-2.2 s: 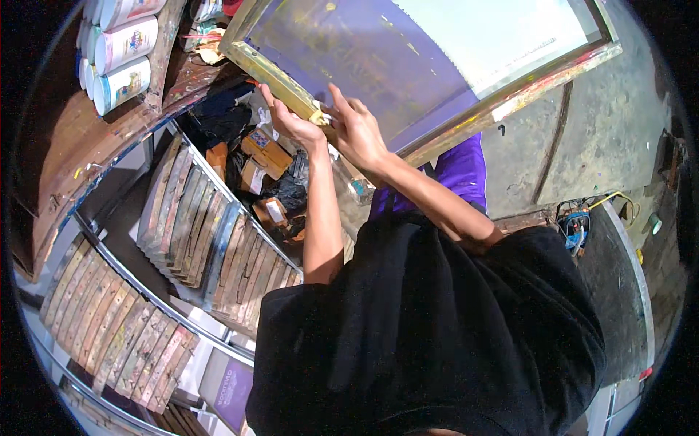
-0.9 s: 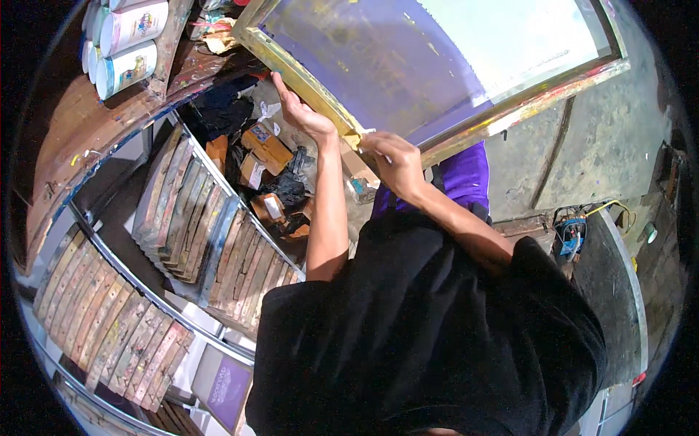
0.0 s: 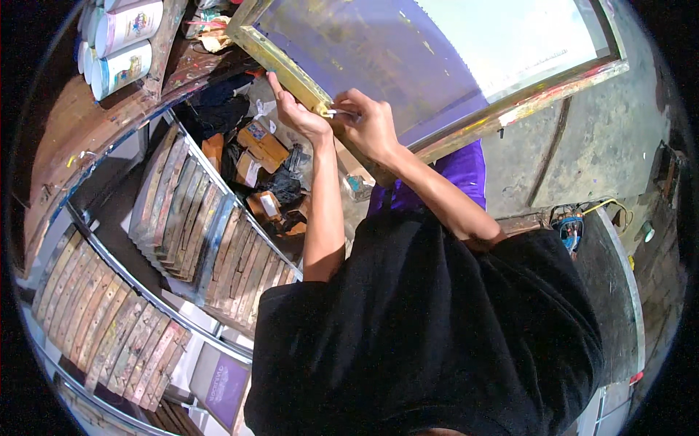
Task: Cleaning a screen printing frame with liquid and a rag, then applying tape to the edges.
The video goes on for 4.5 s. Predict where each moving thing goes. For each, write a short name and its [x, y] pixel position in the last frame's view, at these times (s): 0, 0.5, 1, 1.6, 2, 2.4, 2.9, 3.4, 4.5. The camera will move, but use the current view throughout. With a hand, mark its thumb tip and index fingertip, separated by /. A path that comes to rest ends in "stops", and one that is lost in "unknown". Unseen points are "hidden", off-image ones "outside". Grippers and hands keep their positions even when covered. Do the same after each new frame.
wooden screen printing frame with purple and white mesh: [433, 57] [433, 52] [431, 53] [433, 54] [435, 54] [435, 41] [422, 27] [421, 15] [408, 39]
yellow-stained white rag: [324, 109] [349, 121] [347, 124] [344, 121] [355, 127] [288, 59] [271, 34] [307, 36] outside
right hand: [349, 123]/[347, 112] [367, 133]/[358, 119] [356, 134]/[349, 124] [354, 130]/[347, 120] [367, 148]/[358, 137] [304, 79]/[297, 65] [288, 47]/[281, 36] [324, 28]/[309, 24] outside

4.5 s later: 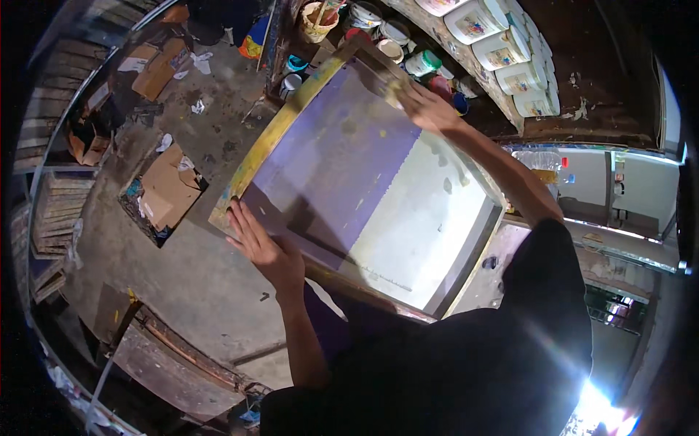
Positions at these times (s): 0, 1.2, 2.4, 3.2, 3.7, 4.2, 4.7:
wooden screen printing frame with purple and white mesh: [371, 191] [354, 192] [365, 197] [355, 202] [359, 198] [363, 197] [369, 188]
yellow-stained white rag: [395, 94] [431, 123] [477, 176] hidden hidden [392, 80] [397, 115]
right hand: [414, 108]/[398, 92] [450, 126]/[432, 119] [488, 180]/[472, 171] [477, 162]/[457, 150] [452, 127]/[431, 119] [409, 100]/[390, 89] [398, 127]/[399, 106]

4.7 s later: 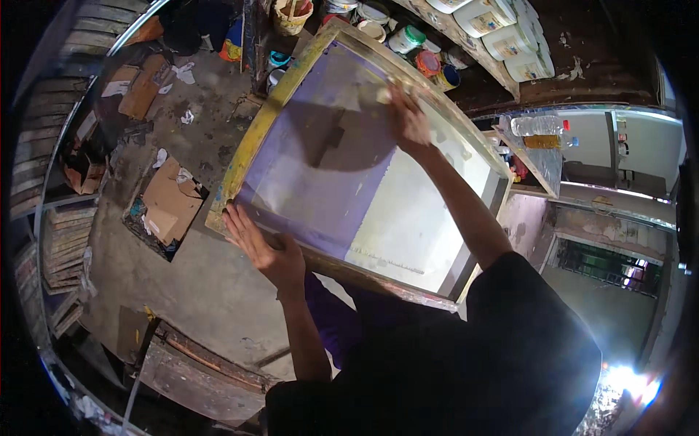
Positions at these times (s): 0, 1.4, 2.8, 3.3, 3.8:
wooden screen printing frame with purple and white mesh: [366, 172] [379, 175] [395, 183] [446, 200] [446, 200]
yellow-stained white rag: [387, 94] [245, 190] [399, 179] [382, 192] [313, 250]
left hand: [276, 237]/[240, 205] [237, 227]/[199, 223] [224, 221]/[195, 220] [393, 216]/[385, 194] [317, 255]/[302, 225]
right hand: [390, 106]/[387, 85] [255, 192]/[245, 179] [415, 192]/[398, 175] [394, 197]/[390, 174] [337, 268]/[330, 244]

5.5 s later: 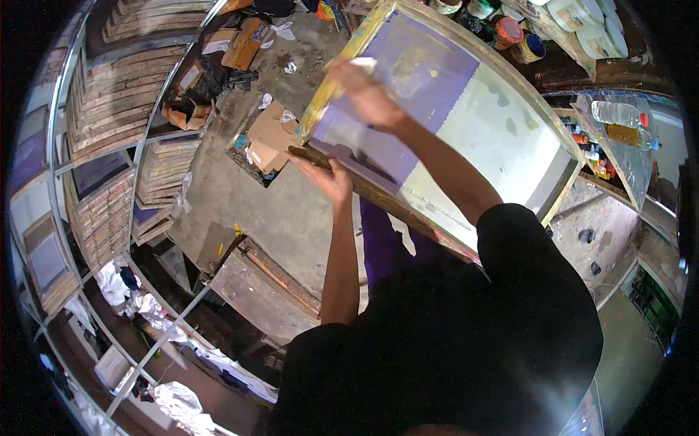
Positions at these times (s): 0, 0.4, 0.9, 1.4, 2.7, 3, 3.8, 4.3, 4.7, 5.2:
wooden screen printing frame with purple and white mesh: [442, 125] [445, 127] [411, 126] [444, 139] [458, 139] [448, 138] [452, 133] [454, 131] [453, 128] [448, 130]
yellow-stained white rag: [358, 68] [359, 51] [259, 154] [307, 117] [335, 108] [315, 133] [349, 92] [360, 67] [340, 125] [407, 46]
left hand: [333, 153]/[291, 152] [334, 155]/[293, 149] [296, 175]/[295, 162] [329, 157]/[289, 151] [355, 159]/[292, 144] [333, 142]/[292, 134] [344, 156]/[292, 146] [344, 155]/[294, 142] [337, 151]/[292, 145] [331, 150]/[292, 147]
right hand: [345, 98]/[333, 78] [350, 72]/[370, 45] [289, 156]/[308, 121] [316, 110]/[333, 89] [331, 109]/[352, 79] [313, 142]/[327, 104] [367, 60]/[385, 45] [367, 40]/[373, 28] [354, 101]/[349, 87] [411, 42]/[416, 21]

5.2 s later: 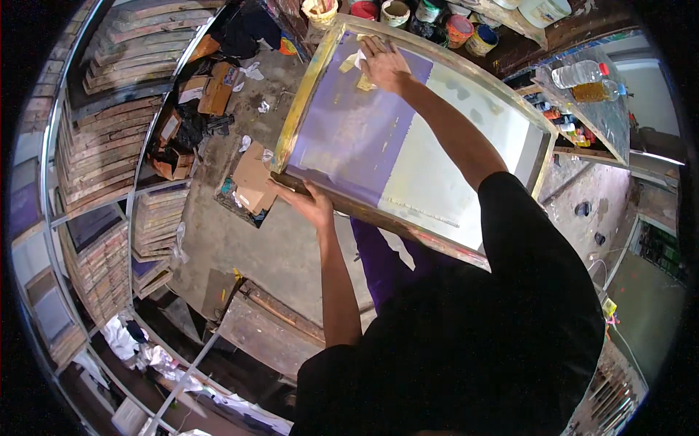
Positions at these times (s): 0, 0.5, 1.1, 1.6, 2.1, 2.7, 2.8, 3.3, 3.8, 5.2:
yellow-stained white rag: [359, 65] [387, 77] [449, 97] [468, 130] [340, 136] [351, 182] [365, 175] [473, 252] [577, 242] [513, 214]
left hand: [307, 177]/[270, 181] [308, 177]/[273, 180] [304, 177]/[267, 178] [290, 176]/[259, 172] [278, 174]/[271, 164] [336, 172]/[350, 166] [355, 164]/[376, 162] [443, 110]/[450, 107] [289, 177]/[287, 168] [270, 290]/[268, 292]
right hand: [363, 61]/[362, 41] [390, 72]/[398, 51] [436, 117]/[448, 97] [457, 152]/[464, 131] [360, 156]/[345, 136] [359, 198]/[361, 175] [362, 204]/[362, 179] [486, 279]/[491, 265] [566, 257]/[571, 254] [519, 208]/[523, 202]

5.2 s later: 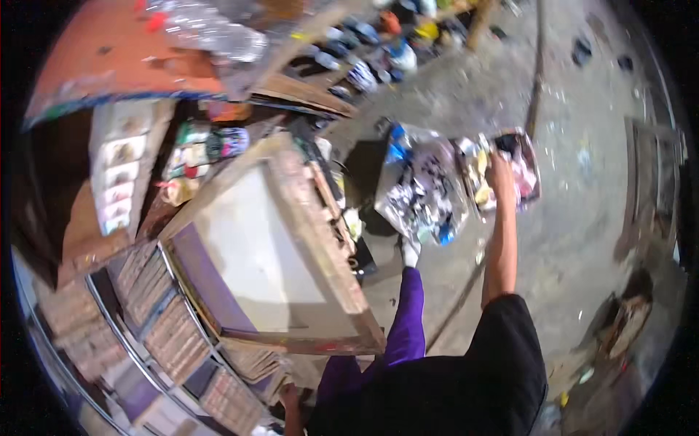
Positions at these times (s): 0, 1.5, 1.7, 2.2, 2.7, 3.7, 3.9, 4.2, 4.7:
wooden screen printing frame with purple and white mesh: [268, 251] [268, 251] [256, 242] [262, 233] [262, 234] [257, 242] stops
clear plastic bottle with red cap: [208, 31] [256, 259] [260, 292] [236, 285] [235, 284] [214, 205] [220, 206] [230, 223] [249, 264]
left hand: [290, 384]/[292, 384] [231, 323]/[232, 318] [219, 313]/[217, 307] [215, 305]/[219, 294] [215, 305]/[218, 294] [224, 317]/[214, 309] stops
right hand: [483, 160]/[484, 146] [249, 308]/[221, 284] [250, 323]/[231, 306] [225, 319]/[208, 303] [223, 317]/[208, 302] [201, 254]/[186, 229] [210, 257]/[194, 230] [218, 271]/[201, 242] [248, 309]/[230, 280]

